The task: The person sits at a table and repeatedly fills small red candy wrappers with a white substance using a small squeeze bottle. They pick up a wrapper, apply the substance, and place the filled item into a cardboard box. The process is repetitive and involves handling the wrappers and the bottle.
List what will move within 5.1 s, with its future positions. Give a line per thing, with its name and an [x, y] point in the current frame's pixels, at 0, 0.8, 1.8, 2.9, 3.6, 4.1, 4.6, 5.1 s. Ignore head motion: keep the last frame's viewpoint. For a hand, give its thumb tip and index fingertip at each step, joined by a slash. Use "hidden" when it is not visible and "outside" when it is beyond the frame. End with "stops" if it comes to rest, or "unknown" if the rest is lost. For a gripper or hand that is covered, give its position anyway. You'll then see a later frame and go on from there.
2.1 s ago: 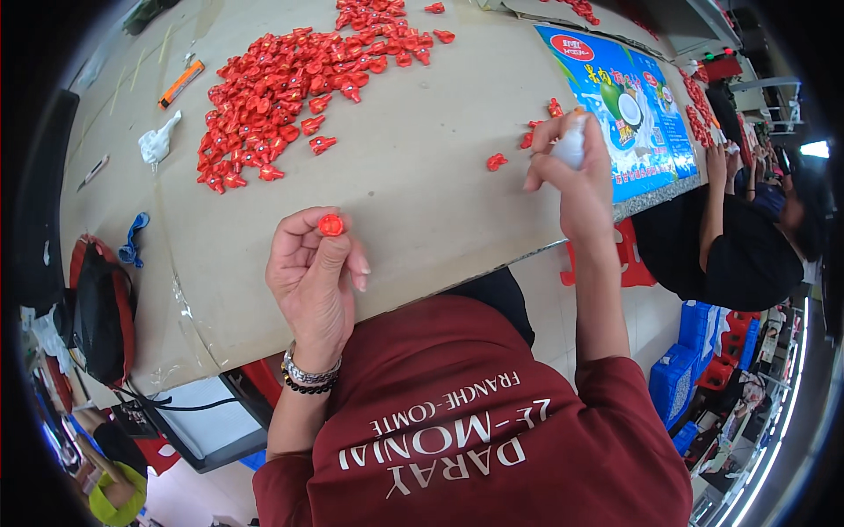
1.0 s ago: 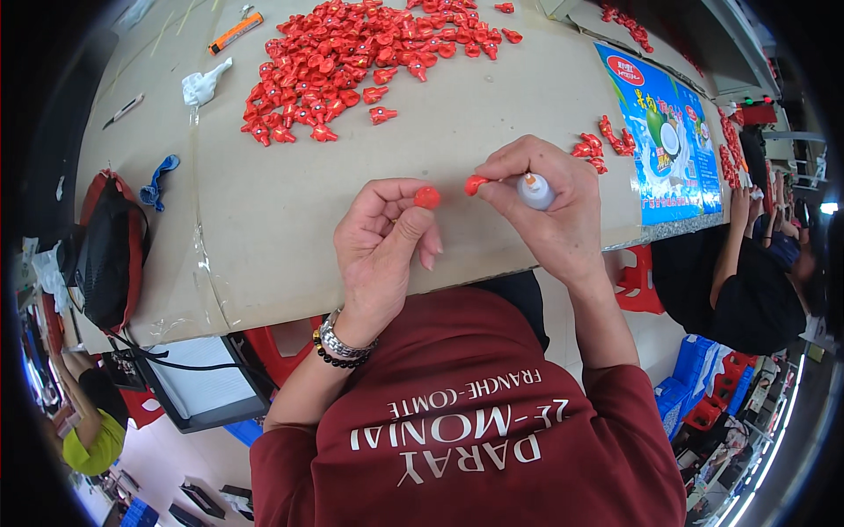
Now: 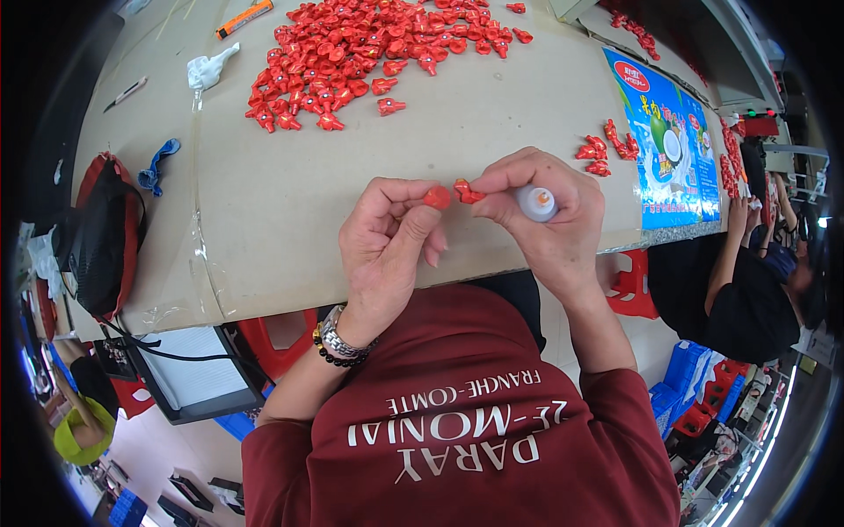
white squeeze bottle: [535, 203] [510, 207] [529, 221] [532, 214] [520, 198] [515, 203] [510, 209] [507, 214]
red cone-shaped piece: [437, 198] [442, 206] [467, 219] [475, 211] [454, 204] [447, 213] [450, 220] [450, 220]
small rounded red piece: [467, 192] [456, 207] [479, 217] [488, 207] [467, 194] [464, 206] [460, 213] [461, 217]
left hand: [429, 206]/[431, 191] [434, 211]/[439, 201] [460, 227]/[459, 218] [471, 221]/[460, 218] [457, 217]/[445, 194] [432, 208]/[439, 213] [439, 218]/[442, 224] [440, 219]/[440, 223]
right hand: [480, 203]/[486, 187] [457, 219]/[465, 204] [480, 224]/[493, 216] [490, 218]/[496, 211] [474, 195]/[479, 192] [465, 211]/[462, 194] [454, 221]/[462, 208] [456, 225]/[462, 214]

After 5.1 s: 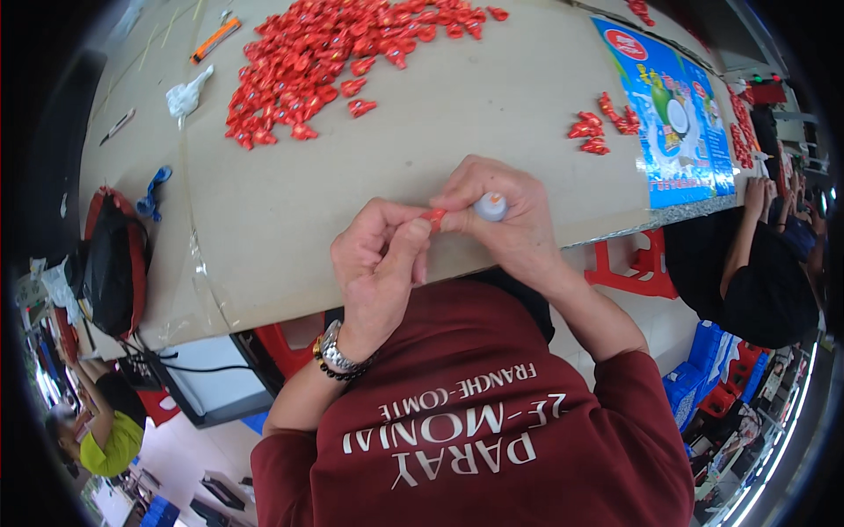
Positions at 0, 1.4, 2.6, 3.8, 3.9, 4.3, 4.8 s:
white squeeze bottle: [491, 207] [611, 112] [382, 194] [385, 229] [384, 229] [388, 220] [386, 183]
handful of small red pieces: hidden hidden outside outside outside outside [559, 38]
left hand: [418, 219]/[422, 222] [436, 238]/[432, 218] [402, 203]/[379, 183] [400, 238]/[380, 208] [399, 238]/[378, 207] [405, 228]/[385, 200] [407, 195]/[385, 177]
right hand: [437, 223]/[443, 211] [584, 100]/[583, 86] [617, 2]/[647, 5] outside outside outside [543, 5]/[545, 10]

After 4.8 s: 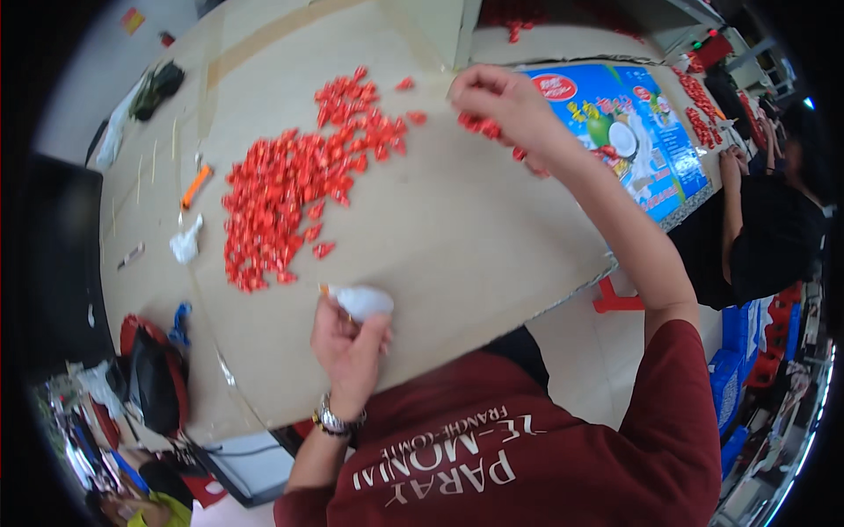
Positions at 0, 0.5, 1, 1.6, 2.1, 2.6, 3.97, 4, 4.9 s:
white squeeze bottle: [363, 302] [347, 330] [355, 329] [414, 314] [441, 265] [439, 273] [426, 333] stops
handful of small red pieces: [480, 125] [419, 232] [433, 240] stops
red cone-shaped piece: [323, 249] [323, 249] [323, 249] [323, 249] [335, 241] [342, 303] [370, 319] stops
left hand: [381, 309]/[361, 297] [366, 339]/[346, 323] [374, 340]/[354, 325] [409, 328]/[385, 310] [337, 253]/[323, 239] [326, 294]/[345, 287] [346, 318]/[385, 306] stops
right hand: [458, 94]/[464, 97] [430, 244]/[411, 224] [473, 206]/[449, 169] [419, 327]/[401, 296] [443, 274]/[433, 239] [437, 289]/[418, 236] [421, 348]/[429, 325] stops

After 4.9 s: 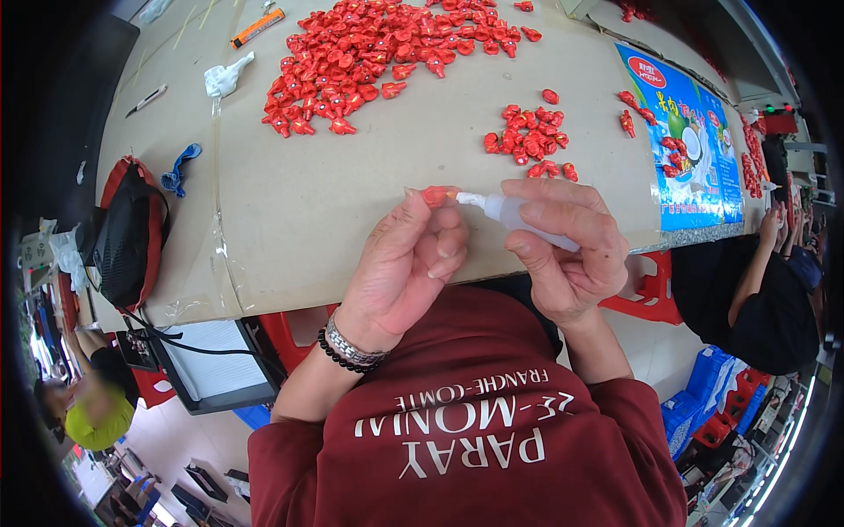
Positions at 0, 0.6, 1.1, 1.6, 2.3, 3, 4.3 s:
white squeeze bottle: [524, 215] [515, 215] [528, 215] [524, 215] [530, 222] [527, 223] [533, 142]
red cone-shaped piece: [434, 196] [433, 197] [433, 194] [437, 196] [432, 197] [425, 197] [402, 212]
left hand: [405, 190]/[448, 192] [402, 189]/[446, 194] [411, 191]/[448, 187] [415, 197]/[447, 186] [420, 202]/[432, 179] [422, 201]/[417, 180] [388, 214]/[412, 197]
right hand: [505, 233]/[531, 208] [498, 230]/[520, 209] [510, 235]/[544, 210] [502, 238]/[534, 210] [512, 238]/[543, 219] [509, 240]/[539, 221] [518, 140]/[529, 135]

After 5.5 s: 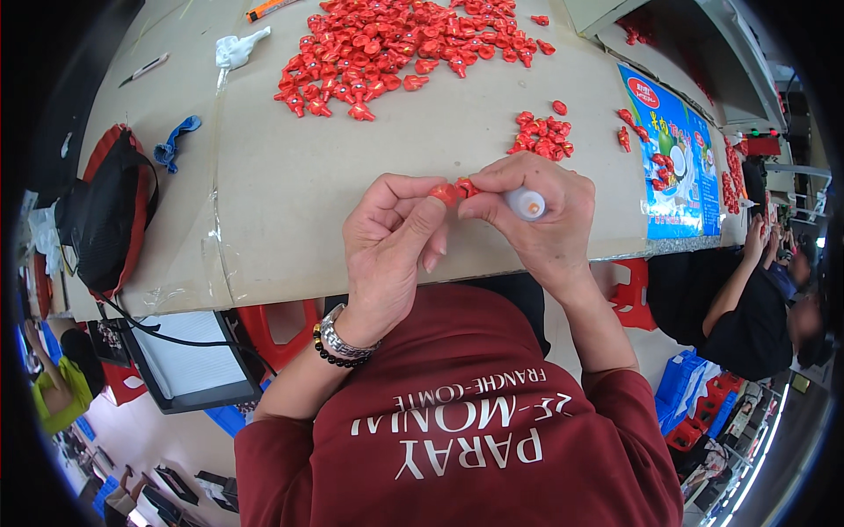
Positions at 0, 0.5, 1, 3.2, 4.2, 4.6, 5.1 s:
white squeeze bottle: [525, 203] [524, 221] [516, 212] hidden [529, 200] [570, 202] [659, 181]
red cone-shaped piece: [444, 195] [454, 194] [457, 199] hidden [293, 142] [534, 164] [632, 161]
small rounded red piece: [467, 188] [467, 197] [464, 205] hidden [311, 146] [539, 178] [639, 164]
right hand: [467, 207]/[482, 184] [472, 215]/[485, 195] [462, 222]/[475, 203] unknown

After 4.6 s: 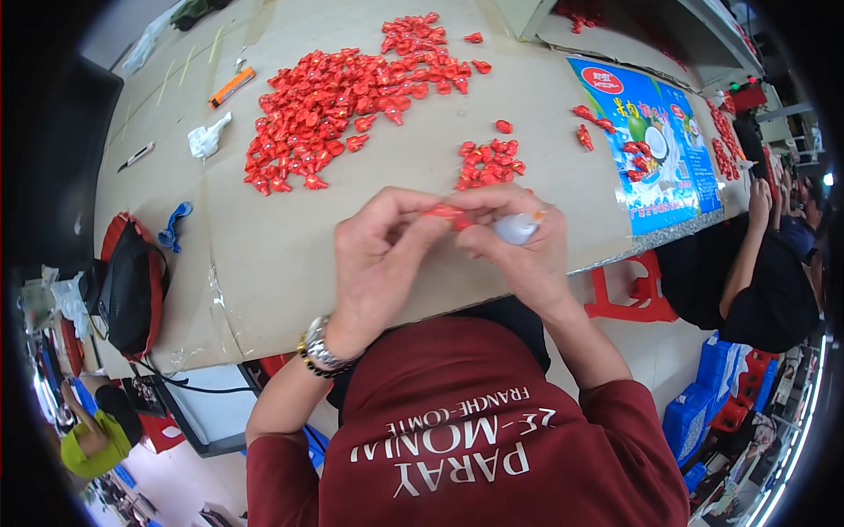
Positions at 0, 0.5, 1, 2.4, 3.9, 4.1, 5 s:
white squeeze bottle: [517, 228] [634, 174] [610, 188] [480, 235] stops
red cone-shaped piece: [443, 212] [598, 162] hidden [580, 173] stops
small rounded red piece: [460, 220] [603, 163] hidden [576, 164] stops
red cone-shaped piece: [315, 182] [315, 183] [343, 188] [405, 243] [404, 245] [403, 246] [391, 239]
left hand: [440, 217]/[440, 205] [340, 190]/[304, 193] [355, 191]/[337, 194] [379, 238]/[416, 241] [402, 243]/[404, 230] [401, 244]/[402, 231] [394, 243]/[385, 226]
right hand: [464, 234]/[460, 198] [607, 164]/[609, 155] [572, 184]/[582, 147] [502, 237]/[495, 221] [502, 241]/[498, 230] unknown

